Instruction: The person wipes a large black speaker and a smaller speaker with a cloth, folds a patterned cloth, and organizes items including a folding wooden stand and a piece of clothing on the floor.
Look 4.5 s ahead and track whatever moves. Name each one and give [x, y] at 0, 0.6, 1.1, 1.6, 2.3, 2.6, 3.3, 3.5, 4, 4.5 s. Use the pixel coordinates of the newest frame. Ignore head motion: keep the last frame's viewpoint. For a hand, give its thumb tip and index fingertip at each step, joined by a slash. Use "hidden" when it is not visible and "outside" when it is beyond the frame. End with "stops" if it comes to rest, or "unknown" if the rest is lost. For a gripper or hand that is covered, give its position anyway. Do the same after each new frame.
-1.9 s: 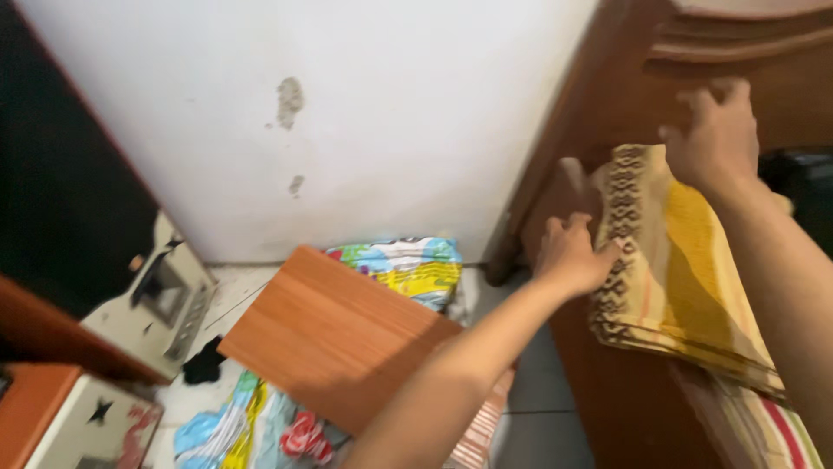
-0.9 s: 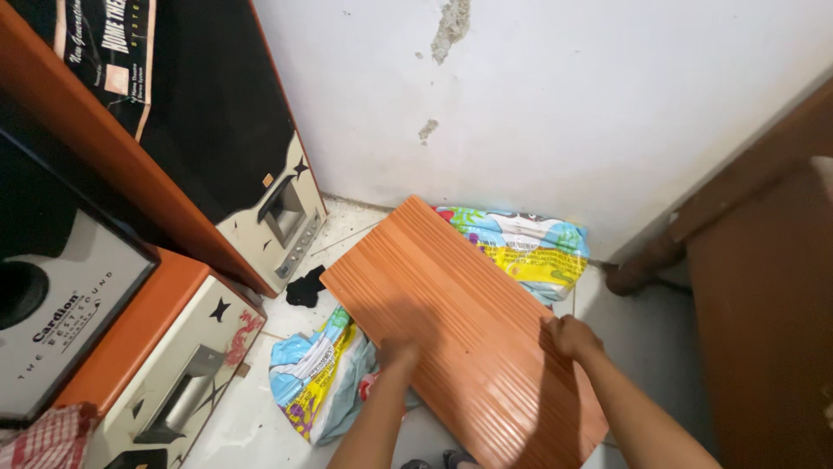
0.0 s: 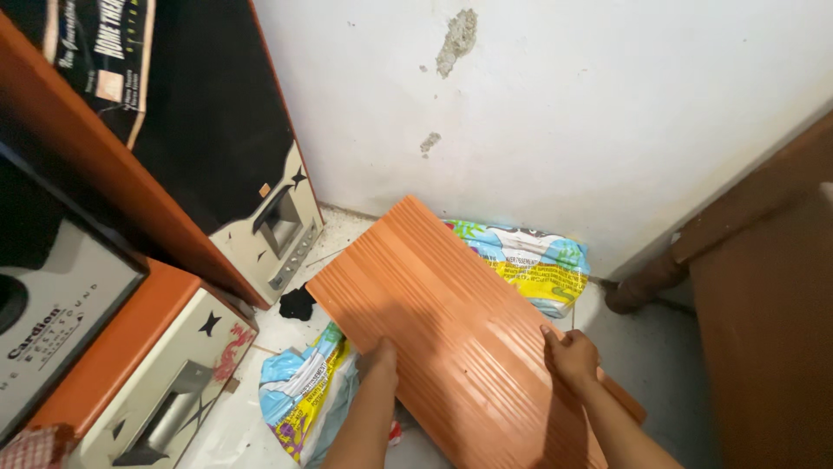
folding wooden table: [462, 345] [453, 334] [415, 294] [434, 266] [381, 312] [365, 258] outside hidden hidden hidden
left hand: [384, 337]/[372, 362] [354, 318]/[353, 345] [343, 312]/[342, 327] [352, 329]/[340, 332] [236, 330]/[278, 347] [157, 263]/[222, 307] outside/[11, 30] outside unknown
right hand: [543, 330]/[559, 347] [564, 312]/[585, 321] [585, 301]/[587, 326] [611, 319]/[595, 343] [638, 402]/[648, 408] [688, 413]/[715, 406] unknown

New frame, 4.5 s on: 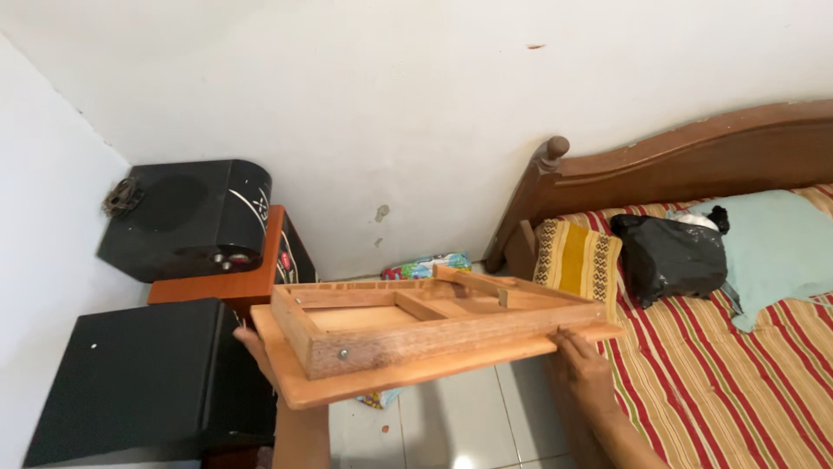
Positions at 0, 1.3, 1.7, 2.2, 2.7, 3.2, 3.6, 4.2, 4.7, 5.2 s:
folding wooden table: [423, 332] outside outside outside hidden hidden outside outside outside outside
left hand: [257, 335]/[286, 295] outside/[410, 460] outside outside outside outside outside outside outside outside
right hand: [564, 351]/[554, 333] outside/[426, 440] outside outside unknown

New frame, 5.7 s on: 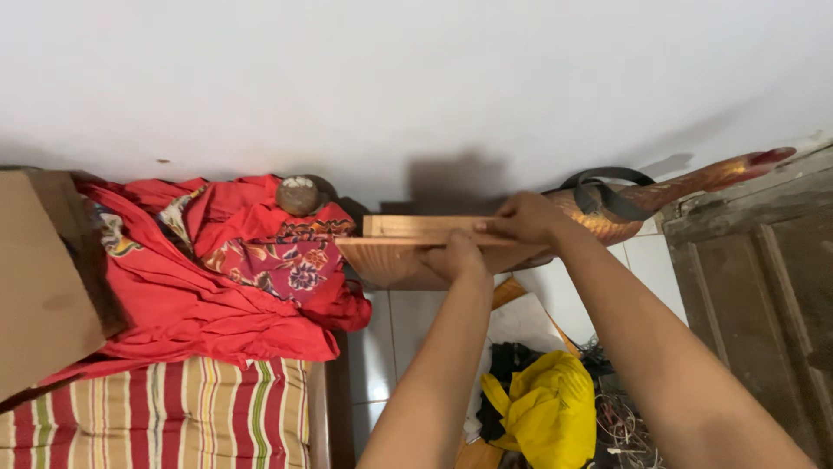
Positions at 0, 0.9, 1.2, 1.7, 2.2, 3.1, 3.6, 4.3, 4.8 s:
folding wooden table: [436, 248] [420, 235] [427, 225] [484, 267] [484, 267] hidden hidden hidden hidden
left hand: [459, 238]/[425, 244] [451, 180]/[397, 223] [453, 168]/[401, 216] [510, 196]/[515, 211] outside unknown
right hand: [481, 229]/[502, 231] [487, 165]/[498, 178] [495, 155]/[507, 172] [581, 186]/[587, 173] outside unknown

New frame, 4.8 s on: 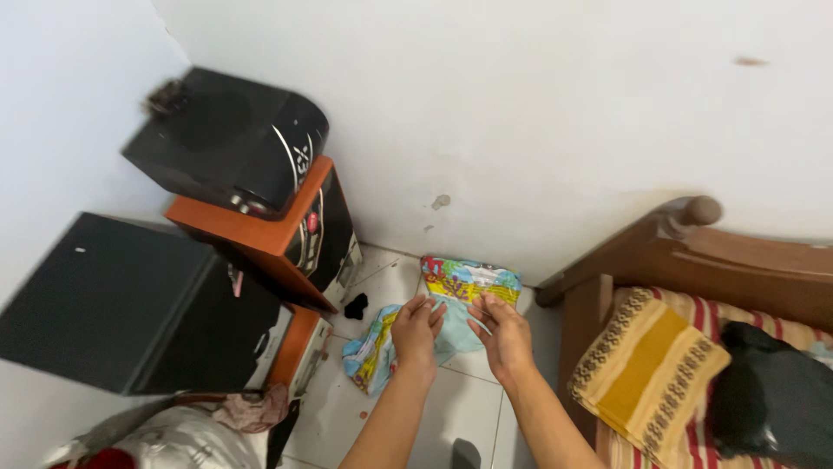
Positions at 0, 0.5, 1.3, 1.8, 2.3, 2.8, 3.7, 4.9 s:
small black sock: [355, 306] [355, 306] [355, 306] [361, 314] [374, 330] [347, 370] outside hidden
red and white sock: [405, 369] [405, 369] [405, 369] [405, 374] [403, 357] [366, 381] outside hidden
left hand: [429, 305]/[426, 298] [414, 274]/[417, 267] [381, 322]/[378, 316] [367, 323]/[365, 317] [362, 332]/[367, 330] [340, 368]/[344, 360] outside [413, 353]/[406, 340]
right hand: [492, 301]/[482, 295] [447, 276]/[436, 271] [402, 322]/[399, 320] [408, 380]/[399, 359] [402, 354]/[404, 351] [368, 379]/[352, 364] outside [470, 331]/[501, 338]

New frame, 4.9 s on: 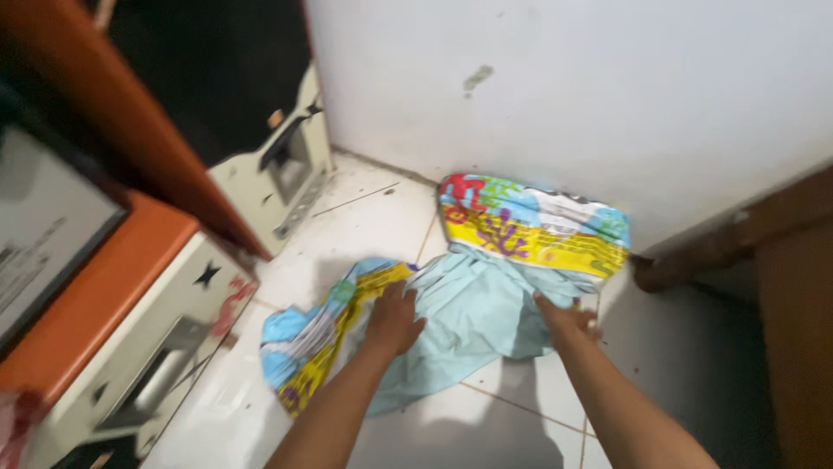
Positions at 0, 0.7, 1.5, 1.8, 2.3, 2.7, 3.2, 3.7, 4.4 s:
colorful deflated inflatable pool: [462, 297] [471, 297] [466, 294] [471, 287] [450, 299] [440, 294] [447, 290] [370, 298] [350, 312]
left hand: [423, 321]/[411, 293] [479, 318]/[477, 279] [425, 234]/[434, 234] [417, 218]/[428, 236] [397, 329]/[366, 262] [406, 341]/[427, 295] [405, 341]/[406, 313] [395, 382]/[386, 349] [295, 309]/[243, 280]
right hand: [536, 295]/[597, 317] [577, 265]/[605, 287] [515, 332]/[530, 303] [464, 335]/[469, 310] [503, 295]/[507, 279] [560, 270]/[556, 289] [544, 266]/[562, 256] [350, 386]/[362, 343] [339, 422]/[325, 397]

